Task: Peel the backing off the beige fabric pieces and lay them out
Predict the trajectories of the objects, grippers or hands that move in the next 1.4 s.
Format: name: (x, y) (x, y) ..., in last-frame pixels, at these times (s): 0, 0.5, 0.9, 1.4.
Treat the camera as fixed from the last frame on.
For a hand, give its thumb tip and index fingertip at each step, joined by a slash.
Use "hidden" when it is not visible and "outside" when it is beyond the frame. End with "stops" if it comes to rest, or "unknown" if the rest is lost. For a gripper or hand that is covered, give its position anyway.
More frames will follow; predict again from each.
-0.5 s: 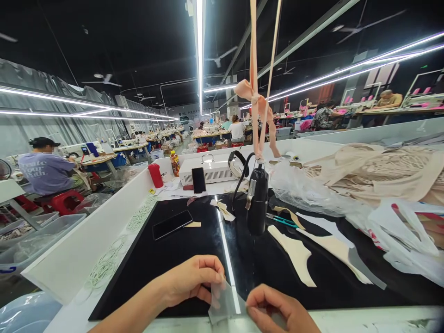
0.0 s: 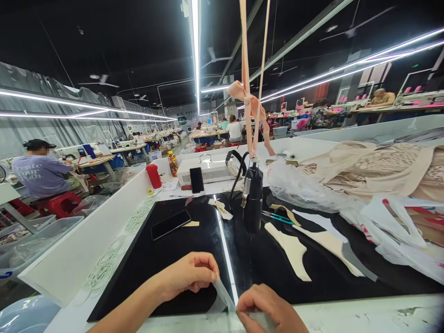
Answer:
translucent backing film piece: (225, 300) (225, 306) (229, 287) (226, 269)
left hand: (216, 282)/(212, 277) (223, 288)/(217, 287) (225, 259)/(222, 277) (220, 275)/(219, 280)

